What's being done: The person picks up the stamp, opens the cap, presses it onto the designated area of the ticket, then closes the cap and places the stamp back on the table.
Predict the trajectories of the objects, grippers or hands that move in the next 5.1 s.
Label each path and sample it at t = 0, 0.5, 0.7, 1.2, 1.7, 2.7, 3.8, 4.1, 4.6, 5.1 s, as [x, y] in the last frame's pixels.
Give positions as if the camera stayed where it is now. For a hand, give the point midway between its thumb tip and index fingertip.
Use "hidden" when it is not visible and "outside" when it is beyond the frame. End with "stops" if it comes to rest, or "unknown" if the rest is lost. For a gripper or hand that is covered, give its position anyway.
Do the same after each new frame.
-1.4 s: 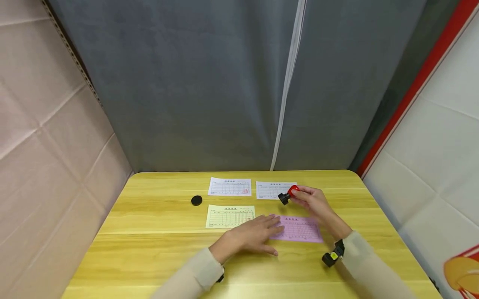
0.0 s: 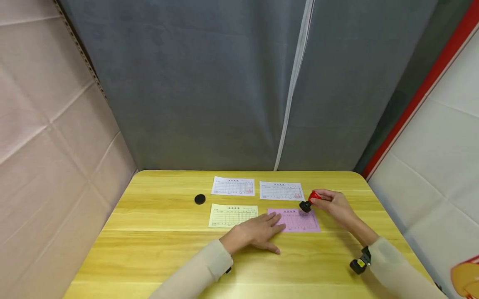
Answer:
red-handled stamp: [310, 201] [313, 208] [313, 212] [312, 216] [311, 216] [312, 216] [312, 216] [312, 216] [313, 211] [313, 204]
right hand: [314, 196] [314, 206] [312, 212] [312, 216] [312, 217] [311, 217] [311, 217] [312, 217] [315, 209] [317, 200]

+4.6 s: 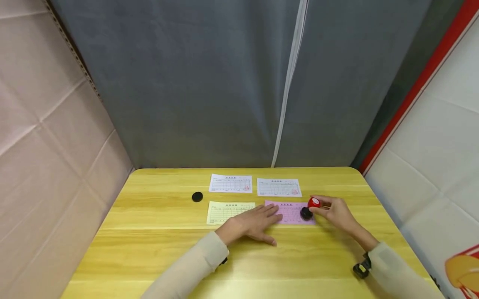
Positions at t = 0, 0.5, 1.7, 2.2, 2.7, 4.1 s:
red-handled stamp: [311, 208] [310, 200] [298, 192] [292, 192] [288, 190] [279, 188]
round black stamp cap: [197, 197] [197, 197] [197, 197] [197, 197] [197, 196] [209, 189]
left hand: [280, 232] [264, 216] [201, 194] [195, 198] [196, 198] [209, 190]
right hand: [312, 205] [314, 196] [303, 189] [297, 190] [294, 188] [283, 185]

